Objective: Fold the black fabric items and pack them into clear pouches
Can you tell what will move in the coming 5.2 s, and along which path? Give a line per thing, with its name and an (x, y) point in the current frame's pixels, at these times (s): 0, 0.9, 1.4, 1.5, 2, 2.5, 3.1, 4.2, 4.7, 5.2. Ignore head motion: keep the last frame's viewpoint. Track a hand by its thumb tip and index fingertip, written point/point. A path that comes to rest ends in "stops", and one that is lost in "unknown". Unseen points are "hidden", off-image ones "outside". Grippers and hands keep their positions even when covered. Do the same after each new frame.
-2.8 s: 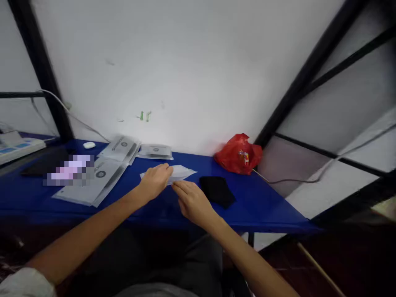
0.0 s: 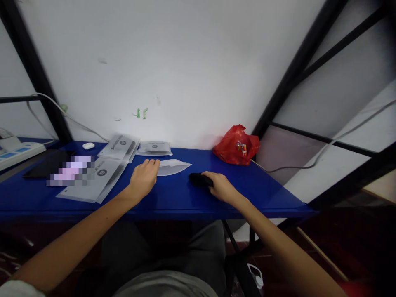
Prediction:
frosted pouch with logo: (170, 167) (167, 163) (176, 171) (176, 170) (172, 171) (168, 173) (169, 175) (168, 174) (170, 175) (168, 172)
black fabric item: (201, 181) (178, 177) (177, 179) (176, 179) (172, 179) (172, 182) hidden hidden (179, 184) hidden
left hand: (153, 168)/(156, 168) (165, 171)/(165, 174) (172, 177)/(174, 179) (170, 178)/(174, 179) (162, 177)/(166, 177) (154, 181)/(163, 178) (154, 191)/(160, 188) (150, 191)/(157, 190) (151, 183)/(152, 184) (162, 171)/(166, 172)
right hand: (213, 185)/(200, 177) (190, 188)/(177, 171) (178, 177)/(171, 173) unknown

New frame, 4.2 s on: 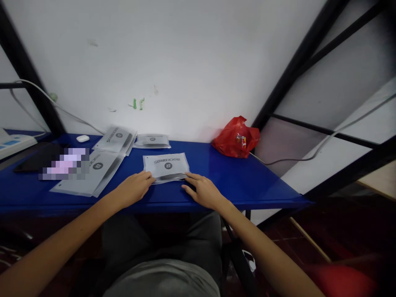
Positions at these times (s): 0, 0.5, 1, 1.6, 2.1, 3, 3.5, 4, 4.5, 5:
black fabric item: hidden (178, 177) hidden hidden hidden hidden hidden (178, 168) (182, 171) hidden
left hand: (149, 184)/(155, 183) (149, 176)/(150, 178) (161, 164)/(164, 165) (159, 165)/(163, 168) (164, 171)/(167, 175) (150, 163)/(153, 166) (158, 171)/(158, 175) (154, 168)/(158, 172) (156, 171)/(159, 175) (157, 173)/(160, 175)
right hand: (184, 186)/(182, 179) (187, 179)/(184, 175) (172, 172)/(170, 170) (169, 172)/(167, 167) (170, 173)/(166, 175) (180, 175)/(177, 175) (177, 174)/(176, 176) (185, 174)/(182, 173) (184, 182)/(175, 178) (175, 180)/(173, 176)

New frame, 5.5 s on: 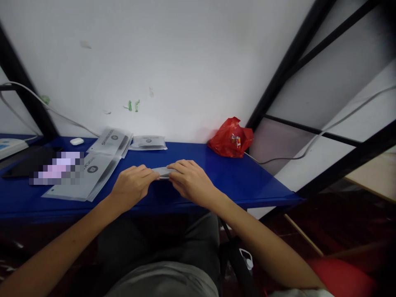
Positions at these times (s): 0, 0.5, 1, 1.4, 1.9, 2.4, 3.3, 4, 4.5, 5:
frosted pouch with logo: (162, 172) (164, 164) (163, 166) (163, 165) (170, 146) (172, 142) (171, 143) stops
left hand: (153, 175)/(157, 179) (145, 169)/(148, 170) (141, 177)/(139, 170) (143, 165)/(142, 169) (153, 145)/(153, 147) (163, 139)/(161, 135) (162, 144)/(156, 138) (155, 169)/(154, 163) (154, 169)/(154, 164) (142, 169)/(143, 166)
right hand: (171, 179)/(167, 179) (186, 172)/(183, 171) (188, 175)/(187, 170) (182, 169)/(181, 174) (188, 150)/(185, 152) (181, 141)/(181, 139) (180, 145)/(184, 142) (174, 167)/(175, 162) stops

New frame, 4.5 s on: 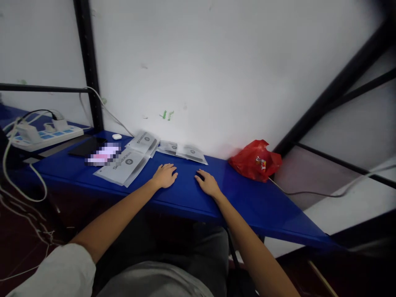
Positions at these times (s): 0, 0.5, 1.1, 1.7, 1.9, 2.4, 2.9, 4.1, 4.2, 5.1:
frosted pouch with logo: (124, 167) (124, 167) (131, 174) (185, 175) (183, 175) (177, 165) (176, 164) (181, 171) (181, 174) (185, 180)
left hand: (177, 173)/(176, 168) (168, 171)/(168, 168) (140, 169)/(135, 161) (187, 179)/(194, 175) (192, 189)/(195, 180) (183, 172)/(185, 174) (183, 172)/(185, 174) (170, 183)/(172, 182) (176, 184)/(180, 181) (182, 174)/(177, 172)
right hand: (196, 176)/(195, 171) (196, 176)/(195, 171) (196, 176)/(196, 171) (203, 170)/(196, 174) (202, 170)/(195, 174) (202, 174)/(197, 171) (195, 175)/(192, 174) (203, 173)/(201, 171) (204, 174)/(201, 171) (193, 176)/(194, 173)

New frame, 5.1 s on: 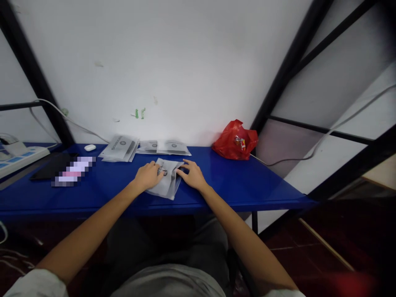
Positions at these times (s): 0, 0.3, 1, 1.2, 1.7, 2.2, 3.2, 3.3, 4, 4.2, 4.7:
frosted pouch with logo: (165, 178) (174, 183) (163, 183) (146, 178) (124, 180) (103, 180) stops
black fabric item: hidden (185, 169) (180, 169) (178, 170) (177, 170) (175, 171) (176, 169) (175, 169) (177, 170) (178, 172) (165, 175)
left hand: (164, 172)/(159, 171) (160, 166)/(158, 169) (137, 170)/(140, 171) (123, 159)/(127, 161) (145, 176)/(141, 171) (156, 167)/(155, 161) (184, 175)/(181, 168) (188, 178)/(181, 169) (188, 177)/(187, 176) (183, 172)/(185, 172) (157, 168)/(151, 167)
right hand: (176, 171)/(177, 168) (177, 176)/(176, 168) (185, 170)/(184, 168) (186, 169)/(185, 167) (186, 170)/(185, 168) (195, 166)/(198, 162) (197, 170)/(199, 165) unknown

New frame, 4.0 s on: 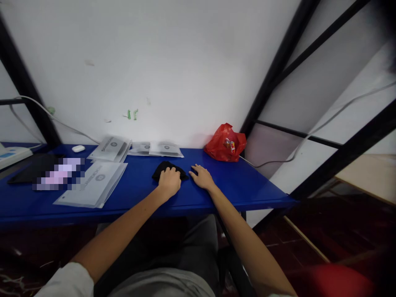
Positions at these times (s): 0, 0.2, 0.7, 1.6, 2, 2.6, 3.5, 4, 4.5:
black fabric item: (170, 171) (170, 173) (158, 176) (165, 174) (163, 173) (166, 166) (166, 179) (163, 173) (163, 182)
left hand: (180, 178)/(179, 177) (175, 173)/(177, 173) (149, 169)/(143, 169) (146, 173)/(146, 172) (146, 171)/(144, 167) (146, 165)/(143, 167) (147, 188)/(147, 181) (146, 180)/(143, 176) (147, 171)/(145, 173)
right hand: (189, 172)/(191, 166) (190, 171)/(191, 166) (190, 168)/(189, 165) (182, 173)/(182, 168) (180, 170)/(181, 168) (190, 171)/(189, 173) (190, 190)/(191, 191) (178, 175)/(177, 171) (182, 171)/(183, 175)

